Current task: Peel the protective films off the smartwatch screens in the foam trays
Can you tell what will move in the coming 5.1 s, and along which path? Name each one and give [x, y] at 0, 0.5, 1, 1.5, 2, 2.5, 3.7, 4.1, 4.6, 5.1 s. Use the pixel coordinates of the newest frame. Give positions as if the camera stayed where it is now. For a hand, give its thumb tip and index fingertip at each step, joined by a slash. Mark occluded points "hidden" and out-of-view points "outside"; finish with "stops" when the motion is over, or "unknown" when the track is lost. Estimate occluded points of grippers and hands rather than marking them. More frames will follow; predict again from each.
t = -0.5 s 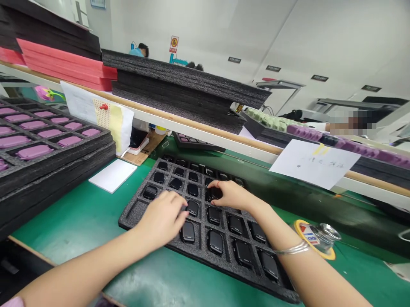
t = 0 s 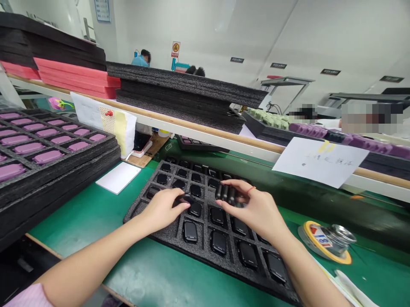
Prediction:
black smartwatch: [231, 195] [214, 237] [229, 241] [228, 237] [225, 240] [218, 242] [221, 248] [219, 243] [225, 240] [226, 240]
black smartwatch: [225, 193] [205, 234] [220, 243] [219, 241] [218, 245] [211, 239] [212, 252] [212, 250] [218, 242] [220, 243]
black smartwatch: [219, 192] [197, 230] [210, 242] [210, 241] [209, 244] [203, 238] [202, 253] [203, 253] [209, 241] [211, 241]
black smartwatch: [186, 200] [191, 227] [202, 238] [203, 237] [201, 239] [195, 233] [193, 250] [193, 251] [200, 235] [201, 236]
left hand: [189, 204]/[186, 205] [200, 203]/[213, 229] [206, 212]/[218, 238] [205, 213]/[214, 239] [227, 280]/[228, 248] [225, 250]/[225, 238] [221, 273]/[224, 243] [223, 262]/[229, 247] [230, 275]/[224, 231] [225, 263]/[224, 239]
right hand: [218, 201]/[221, 185] [204, 236]/[202, 212] [198, 245]/[210, 203] [196, 246]/[211, 200] [199, 253]/[210, 203] [197, 245]/[210, 204] [193, 267]/[196, 220] [214, 259]/[196, 207] [198, 249]/[217, 199] [198, 253]/[216, 201]

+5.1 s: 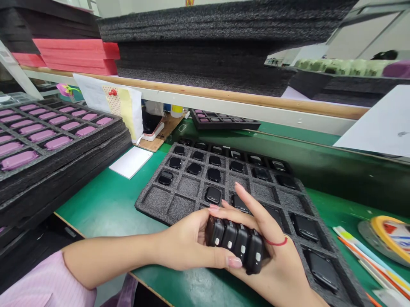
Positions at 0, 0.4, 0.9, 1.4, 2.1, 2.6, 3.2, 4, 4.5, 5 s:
left hand: [250, 270]/[249, 237] [241, 241]/[234, 221] [225, 224]/[229, 220] [225, 259]/[229, 227] [225, 258]/[232, 224] [227, 257]/[234, 224] [226, 269]/[235, 227] [256, 299]/[247, 245] [248, 243]/[243, 227] outside/[249, 244]
right hand: [213, 250]/[239, 189] [214, 238]/[234, 186] [212, 238]/[236, 185] [216, 240]/[235, 188] [219, 243]/[235, 191] [219, 242]/[236, 189] [214, 243]/[233, 189] [211, 244]/[228, 191] stops

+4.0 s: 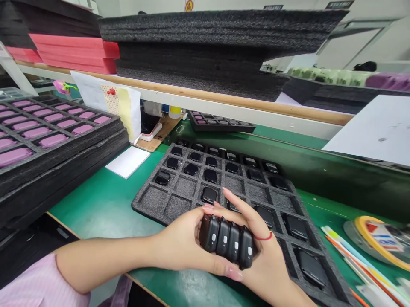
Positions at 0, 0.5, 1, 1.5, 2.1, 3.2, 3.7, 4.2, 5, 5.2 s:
black smartwatch: [246, 247] [249, 245] [251, 247] [250, 248] [248, 255] [237, 248] [241, 257] [245, 251] [232, 246] [232, 237]
black smartwatch: [234, 243] [236, 241] [237, 244] [236, 244] [233, 248] [221, 243] [225, 254] [231, 247] [222, 241] [221, 234]
black smartwatch: [223, 237] [225, 233] [224, 239] [223, 239] [221, 239] [209, 240] [212, 252] [219, 245] [210, 235] [211, 233]
black smartwatch: [211, 233] [213, 228] [211, 235] [211, 235] [208, 234] [196, 238] [200, 251] [207, 248] [199, 231] [199, 233]
left hand: [250, 295]/[242, 243] [243, 241]/[238, 226] outside/[243, 242] [253, 289]/[244, 232] [233, 250]/[234, 224] [236, 273]/[231, 225] [236, 276]/[240, 237] [239, 277]/[245, 225] [253, 287]/[242, 251] [241, 268]/[236, 224]
right hand: [207, 242]/[224, 191] [208, 242]/[227, 188] [206, 242]/[225, 189] [207, 245]/[228, 189] [210, 245]/[222, 197] [275, 215]/[260, 176] [248, 220]/[210, 194] [202, 258]/[216, 189] [205, 262]/[222, 197] [252, 252]/[241, 191]

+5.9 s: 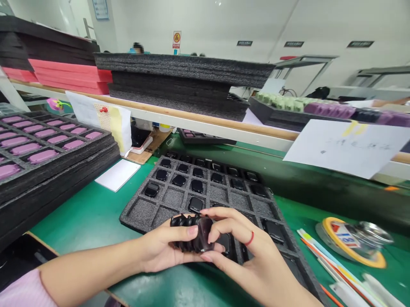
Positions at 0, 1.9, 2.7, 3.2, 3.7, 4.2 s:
black smartwatch: [204, 234] [203, 241] [218, 215] [165, 219] stops
black smartwatch: [193, 235] [189, 239] [200, 254] [195, 247] [190, 239] [194, 238]
black smartwatch: [184, 234] [183, 230] [193, 244] [188, 243] [183, 242] [184, 240]
black smartwatch: [176, 230] [174, 228] [182, 239] [178, 241] stops
left hand: [198, 230]/[211, 224] [195, 237]/[211, 235] [198, 255]/[227, 259] unknown
right hand: [205, 245]/[211, 242] [193, 261]/[196, 222] [207, 222]/[207, 202] [186, 208]/[184, 199] [193, 248]/[198, 251] [195, 252]/[204, 242]

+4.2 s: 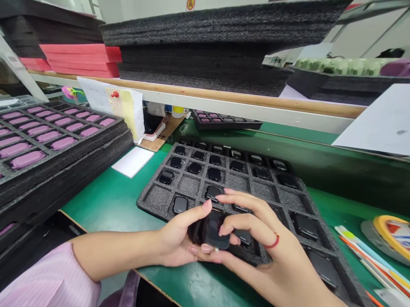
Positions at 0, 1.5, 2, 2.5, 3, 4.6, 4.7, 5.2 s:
black smartwatch: [217, 230] [217, 236] [216, 230] [172, 197] [161, 197] stops
black smartwatch: [203, 230] [204, 229] [201, 226] [210, 236] [218, 245] [217, 228] [216, 234] [225, 211]
black smartwatch: [194, 230] [196, 223] [193, 223] [201, 233] [208, 242] [201, 232] stops
left hand: [211, 198]/[230, 234] [216, 208]/[222, 231] [213, 202]/[228, 236] unknown
right hand: [215, 243]/[226, 234] [210, 241]/[213, 209] [219, 237]/[215, 210] [170, 205]/[173, 186] [216, 210]/[210, 194] [213, 255]/[212, 227] [211, 249]/[214, 215] [220, 213]/[219, 192]

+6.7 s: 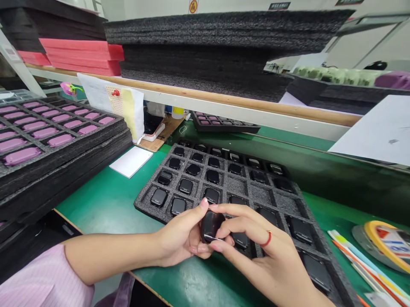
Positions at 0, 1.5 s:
left hand: [214, 196]/[222, 229] [214, 198]/[233, 238]

